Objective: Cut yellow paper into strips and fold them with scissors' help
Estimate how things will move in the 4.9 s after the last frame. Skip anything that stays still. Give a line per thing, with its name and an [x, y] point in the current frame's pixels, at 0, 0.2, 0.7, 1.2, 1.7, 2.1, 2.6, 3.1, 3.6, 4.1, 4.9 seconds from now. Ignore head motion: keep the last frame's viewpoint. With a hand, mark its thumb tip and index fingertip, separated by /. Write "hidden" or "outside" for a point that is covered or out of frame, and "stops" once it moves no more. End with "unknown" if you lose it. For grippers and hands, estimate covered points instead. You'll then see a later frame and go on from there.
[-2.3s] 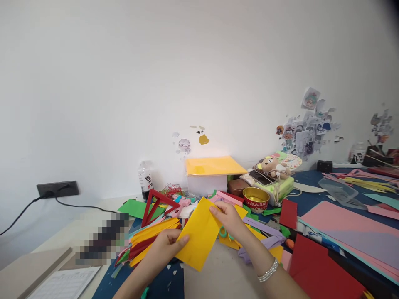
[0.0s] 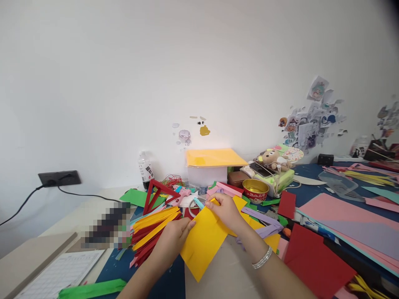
yellow paper sheet: [203, 242] [203, 236] [203, 232] [196, 237] [199, 232] [202, 232] [206, 229] [204, 234] [206, 235] [204, 236] [205, 231]
left hand: [195, 220]/[186, 234] [195, 224]/[187, 235] [191, 220]/[187, 235] [193, 222]/[185, 232] [191, 224]/[184, 232] [191, 217]/[190, 231] [195, 219]/[201, 223] [195, 222]/[201, 221] [195, 223]/[203, 221] [192, 223]/[201, 223] [191, 220]/[192, 230]
right hand: [207, 202]/[207, 204] [208, 200]/[207, 203] [210, 197]/[210, 205] [201, 214]/[207, 214] [204, 208]/[211, 210] [208, 205]/[212, 207] [210, 204]/[214, 204] [206, 213]/[205, 209] [209, 208]/[211, 212] [215, 203]/[219, 209] [216, 201]/[216, 204]

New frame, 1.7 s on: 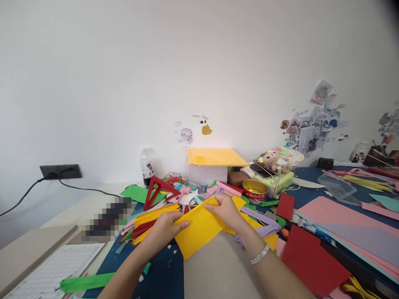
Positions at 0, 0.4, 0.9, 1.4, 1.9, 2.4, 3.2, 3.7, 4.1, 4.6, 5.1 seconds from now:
yellow paper sheet: [199, 228] [201, 229] [205, 226] [204, 231] [206, 232] [204, 233] [205, 228] [206, 228] [206, 227] [207, 226] [206, 224]
left hand: [191, 220]/[184, 229] [192, 214]/[190, 228] [195, 216]/[201, 220] [195, 219]/[201, 218] [195, 220]/[203, 218] [193, 219]/[201, 220] [192, 217]/[192, 227] [192, 218]/[189, 225] [192, 219]/[188, 224] stops
right hand: [205, 206]/[211, 208] [208, 203]/[212, 205] [211, 202]/[214, 202] [206, 211]/[206, 207] [209, 206]/[211, 210] [216, 201]/[219, 207] [216, 199]/[216, 203] [217, 199]/[216, 203] [217, 199]/[215, 202] [218, 198]/[216, 202] [219, 198]/[218, 202]

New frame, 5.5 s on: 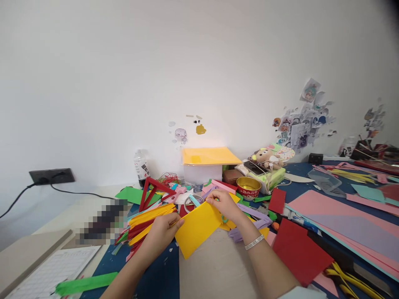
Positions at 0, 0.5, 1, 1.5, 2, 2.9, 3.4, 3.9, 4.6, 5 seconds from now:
yellow paper sheet: [198, 228] [200, 219] [208, 270] [213, 265] [208, 245] [200, 238] [205, 234] [206, 241] [203, 221] [203, 221]
left hand: [185, 218]/[179, 230] [183, 226]/[187, 227] [194, 296]/[202, 288] [199, 277]/[205, 268] [188, 254]/[196, 256] [204, 220]/[204, 234] [206, 226]/[202, 235] [218, 246]/[215, 250] [206, 220]/[208, 235] [206, 222]/[208, 236]
right hand: [208, 198]/[208, 203] [208, 218]/[209, 215] [227, 278]/[222, 280] [216, 257]/[210, 253] [217, 234]/[214, 223] [204, 209]/[203, 213] [211, 205]/[208, 208] [209, 208]/[206, 211] [203, 214]/[204, 226] [207, 208]/[212, 226]

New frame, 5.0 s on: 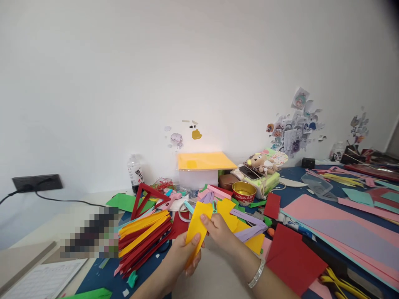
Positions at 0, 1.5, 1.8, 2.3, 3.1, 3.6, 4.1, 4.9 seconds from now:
yellow paper sheet: [198, 228] [209, 238] [211, 236] [205, 241] [192, 220] [192, 219] [193, 203] [175, 212]
mint green scissors: [214, 207] [214, 207] [214, 207] [214, 207] [214, 207] [214, 207] [214, 207] [211, 219]
left hand: [201, 230]/[203, 244] [202, 238]/[215, 250] [205, 244]/[214, 257] [211, 269]/[215, 277] [189, 224]/[187, 221] [185, 224]/[182, 212] unknown
right hand: [201, 214]/[207, 233] [217, 201]/[213, 210] [219, 199]/[218, 209] [211, 208]/[208, 220] [196, 212]/[197, 212] [199, 211]/[198, 213] [208, 205]/[207, 215] [213, 217]/[213, 210]

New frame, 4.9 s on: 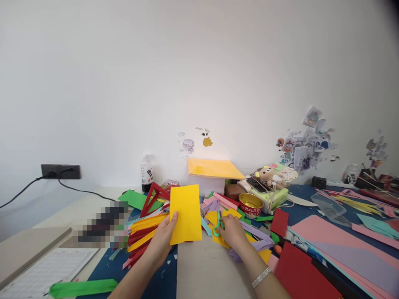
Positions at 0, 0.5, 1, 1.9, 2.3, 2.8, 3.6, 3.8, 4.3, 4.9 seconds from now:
yellow paper sheet: [186, 213] [184, 212] [186, 201] [186, 203] [195, 208] [193, 208] [177, 195] [185, 199] stops
mint green scissors: [219, 225] [220, 221] [219, 219] [218, 212] [222, 212] [230, 209] [202, 234] [204, 232] [203, 229] [203, 227]
left hand: [179, 211]/[183, 211] [185, 215]/[181, 211] [187, 208]/[185, 200] [189, 211]/[188, 206] [191, 219]/[191, 210] [191, 218]/[183, 209] [175, 206]/[168, 198] [182, 210]/[175, 203] stops
right hand: [219, 225]/[219, 218] [228, 228]/[222, 223] unknown

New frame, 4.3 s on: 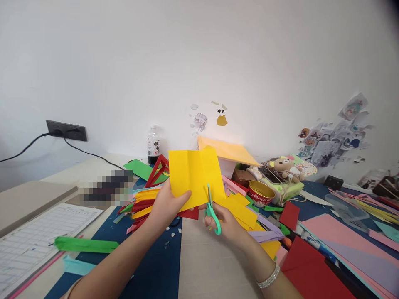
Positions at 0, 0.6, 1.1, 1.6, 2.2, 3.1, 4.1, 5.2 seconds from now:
yellow paper sheet: [196, 177] [195, 176] [197, 177] [199, 180] [199, 180] [205, 188] stops
mint green scissors: [212, 210] [212, 208] [212, 207] [213, 205] [213, 204] [220, 201] stops
left hand: [192, 189]/[184, 180] [191, 188]/[183, 179] [192, 189]/[186, 181] [193, 192]/[188, 183] [195, 192]/[191, 184] [202, 200]/[196, 189] [204, 200]/[197, 192] [204, 203]/[201, 196]
right hand: [204, 218]/[200, 211] [204, 217]/[202, 214] [204, 216]/[202, 213] [206, 214]/[208, 219] [205, 213]/[207, 215] [218, 206]/[212, 219] [214, 205]/[212, 213] [213, 204]/[213, 213]

